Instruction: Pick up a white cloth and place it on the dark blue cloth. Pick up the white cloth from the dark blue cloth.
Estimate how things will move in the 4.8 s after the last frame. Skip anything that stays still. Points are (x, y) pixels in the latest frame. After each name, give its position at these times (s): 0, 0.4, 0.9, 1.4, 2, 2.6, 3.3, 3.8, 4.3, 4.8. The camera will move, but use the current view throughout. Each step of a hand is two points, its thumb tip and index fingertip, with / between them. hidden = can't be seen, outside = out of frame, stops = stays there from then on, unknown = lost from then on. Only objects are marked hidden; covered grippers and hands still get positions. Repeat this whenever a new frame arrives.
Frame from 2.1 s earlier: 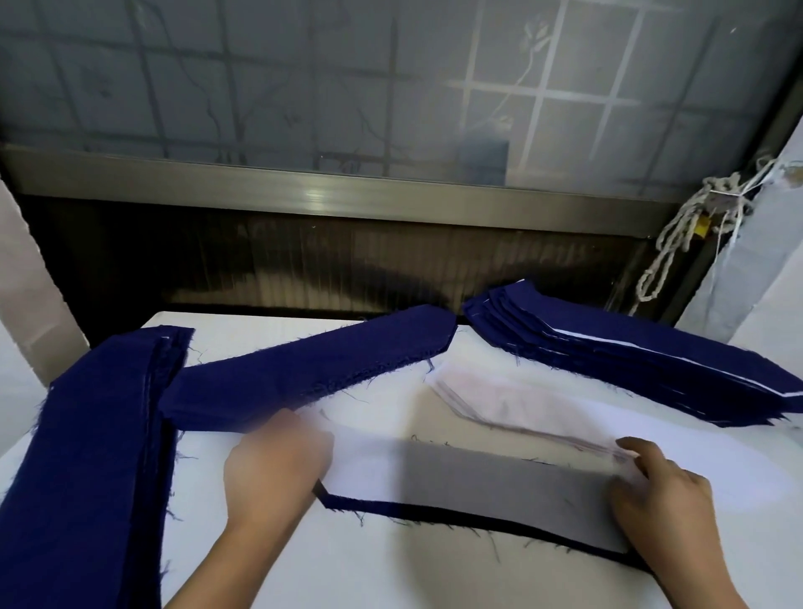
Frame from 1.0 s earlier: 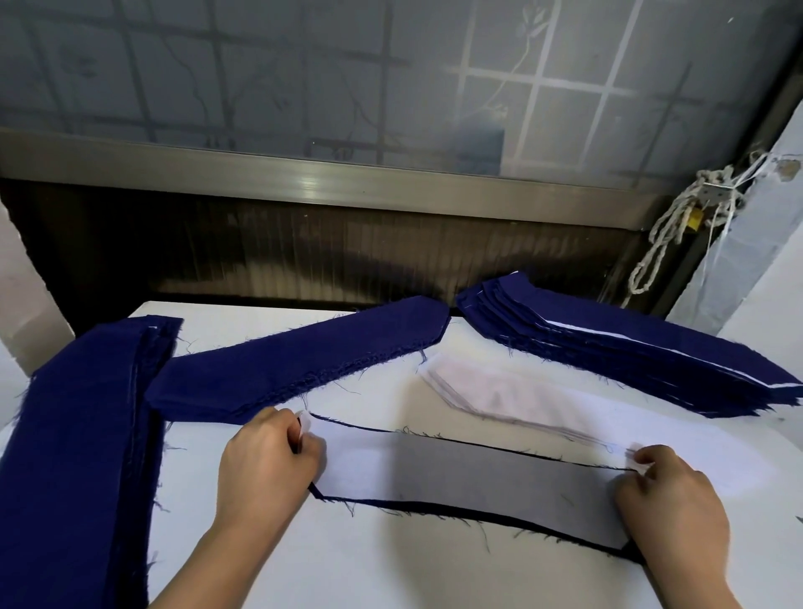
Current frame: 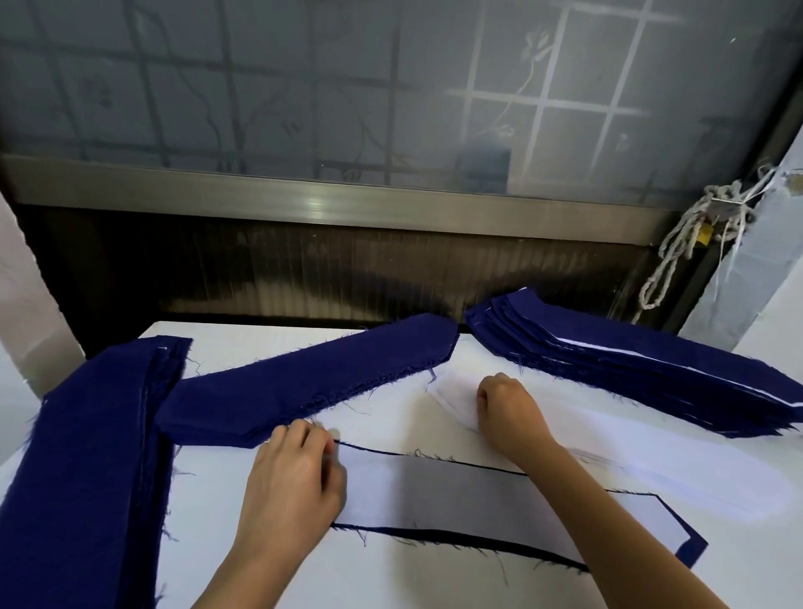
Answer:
white cloth strip: (602, 439) (592, 437) (603, 426) (518, 458) (537, 455) (515, 439) (500, 518) (495, 515) (496, 517) (490, 518)
left hand: (330, 466)/(330, 459) (333, 466)/(332, 462) (336, 459)/(335, 459) (344, 442)/(338, 472) (330, 435)/(339, 440) (324, 436)/(333, 442) (321, 438)/(313, 462) (324, 442)/(310, 464) (319, 446)/(304, 467) (298, 446)/(291, 462)
right hand: (489, 392)/(485, 401) (492, 396)/(488, 403) (503, 391)/(500, 390) (351, 486)/(353, 475) (463, 469)/(445, 448) (633, 425)/(644, 437) (656, 500)/(659, 490) (662, 524)/(665, 503) (661, 525)/(666, 507) (657, 527)/(654, 500)

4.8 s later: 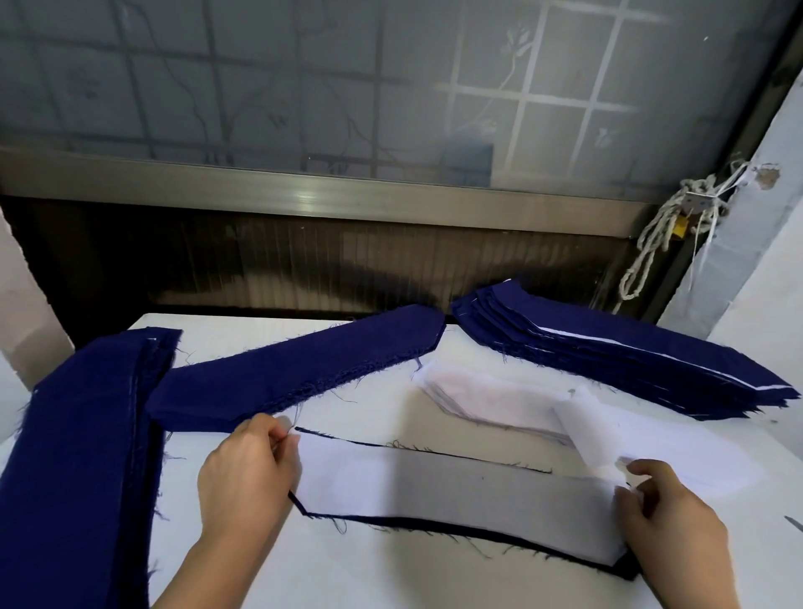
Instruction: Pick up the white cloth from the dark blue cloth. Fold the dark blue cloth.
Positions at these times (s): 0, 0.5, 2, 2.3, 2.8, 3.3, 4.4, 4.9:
white cloth strip: (464, 491) (465, 493) (443, 492) (443, 492) (443, 492) (443, 492) (443, 492) hidden
dark blue cloth strip: (297, 365) (297, 365) (303, 359) (301, 359) (301, 356) (320, 351) (452, 473) (454, 490)
left hand: (286, 431)/(279, 446) (281, 430)/(276, 446) (243, 394)/(241, 394) (241, 394)/(204, 339) (253, 393)/(213, 328) (238, 432)/(240, 417) (283, 421)/(287, 424) (280, 443)/(281, 449)
right hand: (626, 502)/(623, 477) (641, 511)/(633, 482) (615, 505)/(611, 497) (625, 537)/(619, 511) (586, 466)/(586, 466) (312, 426)/(298, 373) (627, 492)/(629, 462) (622, 503)/(620, 478)

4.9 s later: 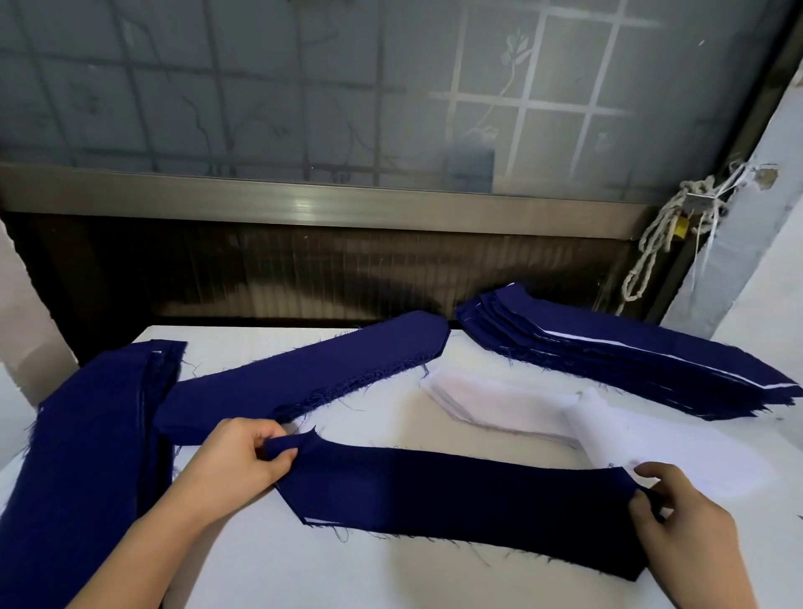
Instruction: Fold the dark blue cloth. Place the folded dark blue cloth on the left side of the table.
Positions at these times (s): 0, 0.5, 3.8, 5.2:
dark blue cloth strip: (467, 497) (466, 497) (64, 530) (70, 478)
left hand: (290, 454)/(292, 460) (293, 457)/(281, 469) (193, 351)/(189, 349) (271, 390)/(255, 369)
right hand: (636, 506)/(633, 481) (641, 518)/(633, 492) (366, 506)/(362, 523) (484, 468)/(492, 471)

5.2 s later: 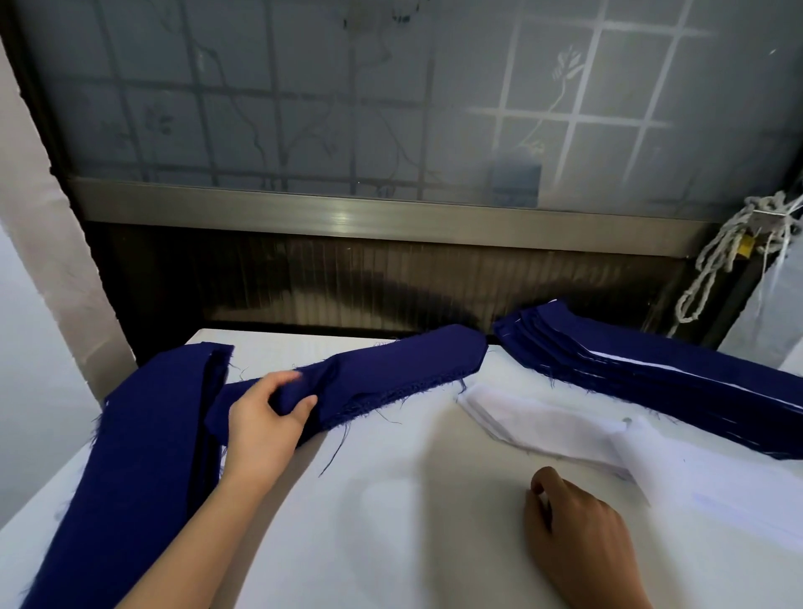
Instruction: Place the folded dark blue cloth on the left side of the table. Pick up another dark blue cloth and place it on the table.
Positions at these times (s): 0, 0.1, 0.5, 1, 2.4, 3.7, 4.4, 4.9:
dark blue cloth strip: (354, 379) (364, 376) (462, 438) (454, 458) (491, 501) (496, 535) stops
white cloth strip: (640, 455) (640, 455) (640, 455) (640, 455) (640, 453) (528, 459) (498, 448) (493, 475)
left hand: (313, 398)/(299, 376) (332, 411)/(326, 401) (372, 513)/(394, 497) (340, 412)/(348, 401) (358, 451)/(347, 453) (359, 441)/(347, 460) (339, 405)/(338, 417) (325, 432)/(306, 450)
right hand: (526, 492)/(534, 496) (529, 494)/(535, 498) (515, 510)/(522, 456) (538, 494)/(525, 492) (522, 409)/(522, 417) (374, 466)/(376, 441) (574, 462)/(553, 431) (657, 465)/(670, 436)

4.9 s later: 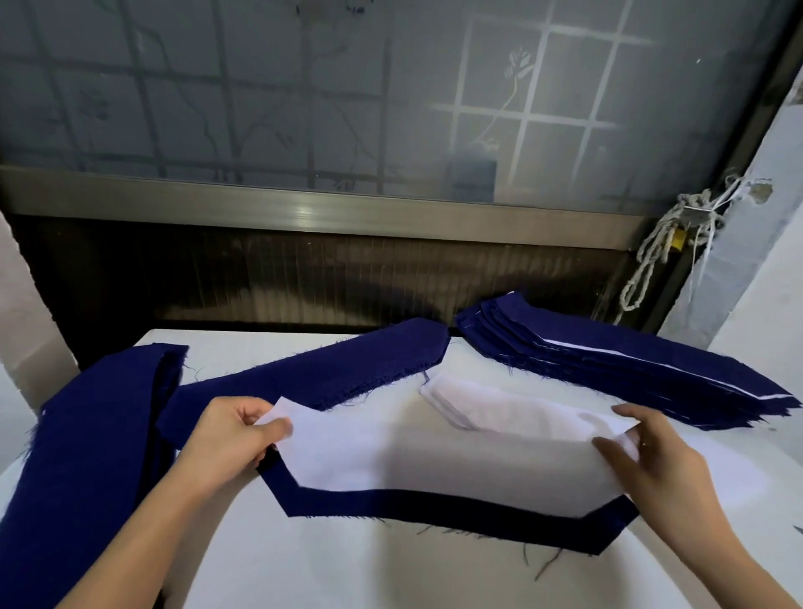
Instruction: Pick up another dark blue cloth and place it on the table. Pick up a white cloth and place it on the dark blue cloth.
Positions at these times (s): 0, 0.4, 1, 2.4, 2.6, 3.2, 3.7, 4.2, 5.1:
white cloth strip: (452, 461) (445, 482) (449, 486) (453, 487) (451, 486) (452, 486) (453, 486) (462, 487) (462, 487)
left hand: (286, 429)/(266, 448) (292, 432)/(258, 454) (306, 443)/(278, 457) (306, 441)/(292, 452) (296, 437)/(286, 448) (298, 436)/(288, 447) (312, 437)/(293, 438) (317, 436)/(306, 437) (315, 434)/(309, 431)
right hand: (600, 441)/(611, 414) (603, 483)/(599, 450) (615, 487)/(605, 468) (628, 511)/(606, 487) (628, 509)/(601, 486) (626, 506)/(600, 487) (584, 462)/(572, 449) (478, 399)/(474, 393) (476, 393)/(481, 398)

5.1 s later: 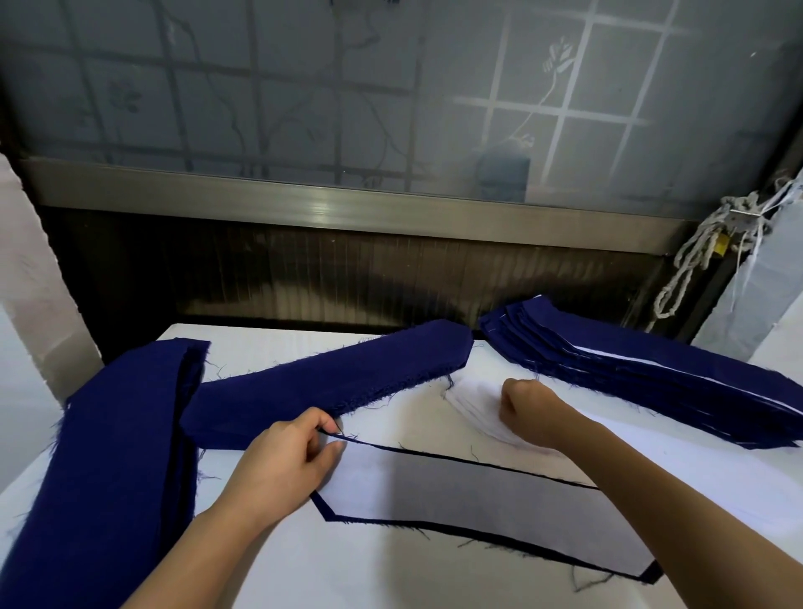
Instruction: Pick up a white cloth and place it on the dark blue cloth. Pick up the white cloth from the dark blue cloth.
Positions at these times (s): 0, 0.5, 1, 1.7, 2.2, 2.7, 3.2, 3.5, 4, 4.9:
white cloth strip: (630, 442) (644, 445) (540, 484) (502, 472) (497, 464) (482, 499) stops
left hand: (340, 439)/(334, 434) (341, 439)/(337, 438) (350, 416)/(349, 477) (339, 432)/(306, 450) (323, 415)/(300, 439) (318, 442)/(298, 459) (324, 441)/(299, 457) (323, 448)/(312, 447) (243, 402)/(224, 397) (286, 419)/(281, 419)
right hand: (503, 400)/(509, 406) (523, 397)/(524, 409) (396, 460)/(399, 459) (525, 460)/(512, 426) (679, 486)/(688, 461) (657, 505)/(653, 484) (662, 531)/(654, 503) (662, 529)/(653, 498) (663, 521)/(687, 495) (655, 523)/(673, 497)

